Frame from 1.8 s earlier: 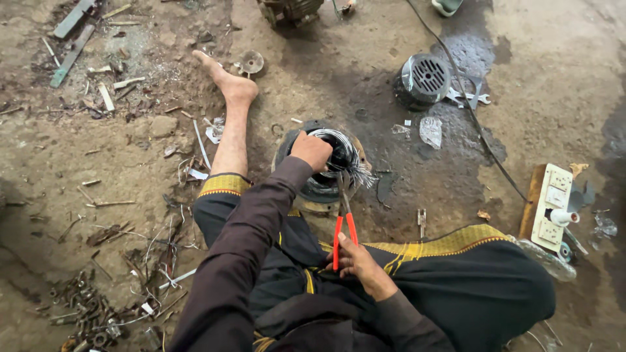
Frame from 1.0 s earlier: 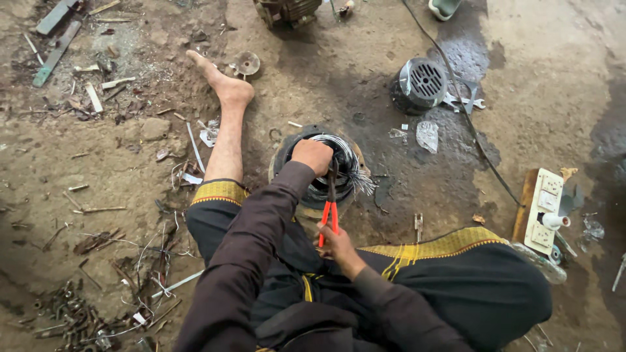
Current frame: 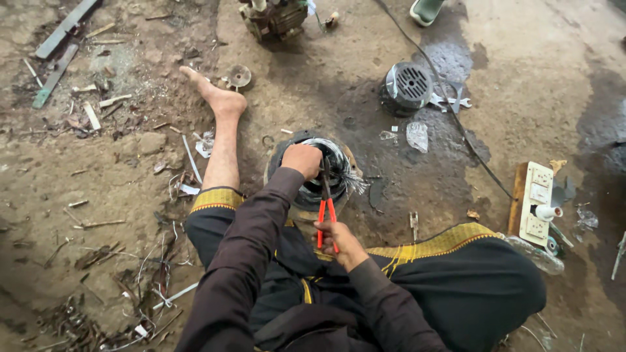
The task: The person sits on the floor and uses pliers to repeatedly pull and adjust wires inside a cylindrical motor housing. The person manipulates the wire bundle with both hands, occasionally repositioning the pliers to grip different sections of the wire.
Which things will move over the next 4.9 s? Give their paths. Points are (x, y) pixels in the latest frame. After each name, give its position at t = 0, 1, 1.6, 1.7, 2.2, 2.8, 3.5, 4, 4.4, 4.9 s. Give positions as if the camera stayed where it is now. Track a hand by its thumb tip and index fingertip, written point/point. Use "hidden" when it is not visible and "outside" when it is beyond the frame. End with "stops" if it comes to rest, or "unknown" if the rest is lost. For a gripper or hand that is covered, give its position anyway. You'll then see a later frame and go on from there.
red-handled pliers: (326, 200) (392, 234) (342, 216) (343, 219) (325, 236) (329, 229) (318, 205) (316, 208) (321, 203) (347, 216)
left hand: (315, 165)/(314, 163) (316, 181)/(323, 168) (309, 190)/(313, 162) (317, 172)/(309, 132) (303, 185)/(305, 180) (304, 169)/(308, 166) (308, 168)/(311, 164) (310, 171)/(313, 166) (312, 172)/(317, 164) (308, 183)/(298, 159)
right hand: (315, 222)/(315, 228) (382, 235)/(377, 234) (337, 231)/(328, 234) (336, 235)/(330, 240) (325, 252)/(316, 263) (329, 246)/(320, 260) (320, 209)/(299, 227) (305, 219)/(301, 224) (313, 216)/(306, 222) (339, 229)/(335, 233)

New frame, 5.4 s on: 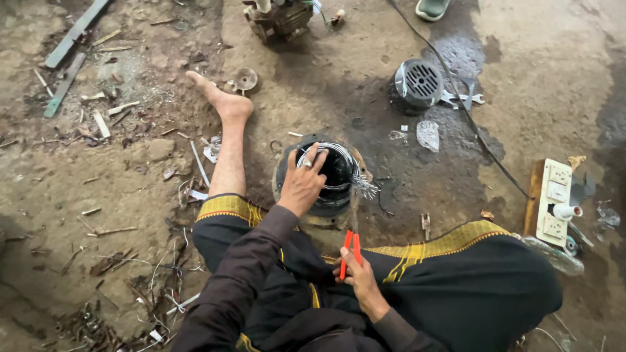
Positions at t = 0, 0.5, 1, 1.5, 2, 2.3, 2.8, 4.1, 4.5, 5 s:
red-handled pliers: (353, 233) (340, 234) (339, 220) (353, 238) (344, 219) (330, 219) (331, 221) (325, 207) stops
left hand: (323, 181)/(318, 182) (324, 171)/(327, 152) (322, 168)/(317, 164) (322, 172)/(318, 170) (321, 170)/(317, 171) (322, 167)/(320, 170) (325, 168)/(321, 170) (323, 161)/(321, 162) (321, 166)/(321, 163) (325, 251)/(313, 237)
right hand: (347, 250)/(340, 259) (339, 250)/(333, 262) (342, 225)/(325, 254) (355, 249)/(337, 270) (345, 224)/(335, 252) (327, 231)/(317, 248) (334, 229)/(312, 251) (317, 219)/(312, 226) (318, 214)/(313, 220) (322, 215)/(316, 223)

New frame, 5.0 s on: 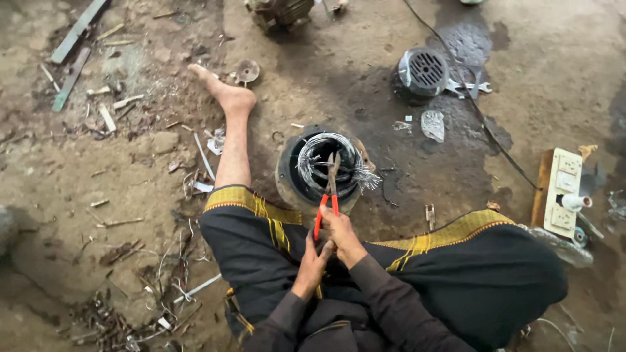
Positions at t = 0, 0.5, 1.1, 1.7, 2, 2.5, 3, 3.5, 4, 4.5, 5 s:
red-handled pliers: (330, 196) (330, 201) (329, 199) (329, 191) (330, 195) (334, 198) (335, 199) (349, 201) (364, 198) (354, 239) (344, 247)
left hand: (328, 242)/(317, 229) (325, 250)/(321, 233) (322, 248)/(320, 233) (307, 232)/(304, 220) (306, 228)/(311, 222) (332, 227)/(326, 216) (349, 220)/(330, 219) (321, 176)/(326, 141) (315, 153)/(307, 122) (315, 192)/(324, 178) (331, 174)/(323, 173)
right hand: (325, 207)/(319, 214) (321, 209)/(321, 213) (319, 208)/(320, 214) (319, 220)/(313, 224) (320, 222)/(316, 225) (327, 222)/(318, 221) (328, 219)/(326, 229) (335, 225)/(335, 219) (352, 216)/(351, 217) (355, 276)/(343, 262) (346, 282)/(335, 272)

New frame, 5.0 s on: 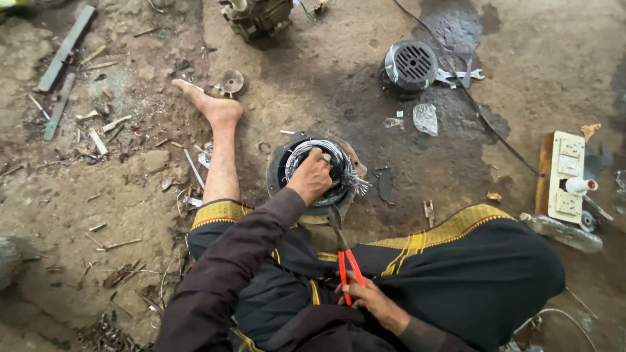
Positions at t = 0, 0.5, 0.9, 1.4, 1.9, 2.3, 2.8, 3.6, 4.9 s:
red-handled pliers: (344, 251) (334, 222) (333, 209) (323, 205) (328, 209) (323, 207) (350, 204) (355, 233) (376, 210)
left hand: (324, 178)/(316, 179) (315, 165)/(312, 165) (312, 168)/(310, 167) (316, 165)/(316, 163) (334, 231)/(324, 224) (328, 228)/(318, 224) (318, 183)/(314, 142) (304, 231)/(301, 224) (312, 229)/(308, 224)
right hand: (347, 287)/(337, 277) (334, 253)/(326, 250) (334, 229)/(326, 242) (312, 221)/(312, 226) (315, 222)/(322, 231) (314, 218)/(320, 224) (339, 214)/(337, 221) (359, 257)/(376, 233) (377, 235)/(409, 214)

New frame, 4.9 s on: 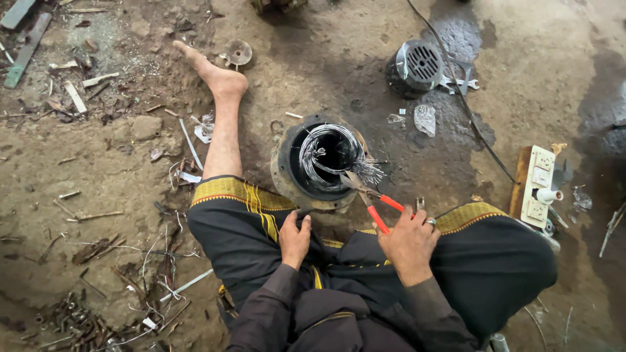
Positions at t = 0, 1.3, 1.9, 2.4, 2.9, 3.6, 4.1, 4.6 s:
red-handled pliers: (377, 201) (329, 194) (323, 195) (324, 195) (323, 194) (329, 193) (328, 198) (326, 199)
left hand: (308, 216)/(303, 211) (302, 213)/(309, 212) (326, 224)/(309, 206) (331, 199)/(318, 207) (328, 193)/(319, 202) (335, 193)/(328, 203) (333, 202)/(327, 212) (330, 202)/(326, 211)
right hand: (376, 225)/(409, 207) (326, 205)/(312, 214) (311, 204)/(306, 213) (306, 209)/(323, 191) (307, 205)/(313, 192) (317, 209)/(313, 201) (313, 218)/(321, 205) (307, 217)/(316, 202)

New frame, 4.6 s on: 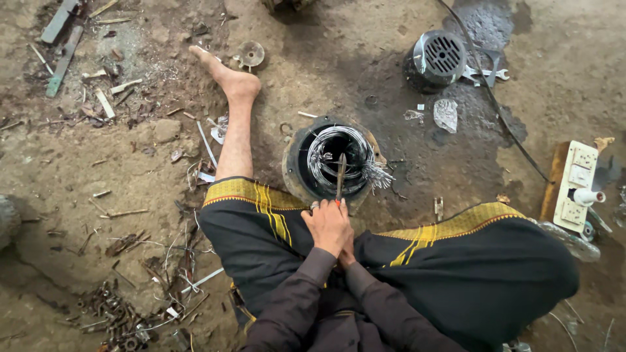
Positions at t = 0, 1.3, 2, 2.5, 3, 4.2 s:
red-handled pliers: (338, 199) (359, 197) (345, 234) (341, 239) (340, 236) (324, 193)
left hand: (342, 202)/(338, 211) (336, 159)/(344, 124) (316, 177)/(324, 166) (331, 157)/(332, 143) (321, 157)/(322, 152) (323, 155)/(321, 154)
right hand: (319, 217)/(329, 202) (346, 208)/(344, 213) (343, 257)/(334, 261) (337, 263)/(331, 264) (335, 261)/(330, 266) (313, 203)/(309, 210)

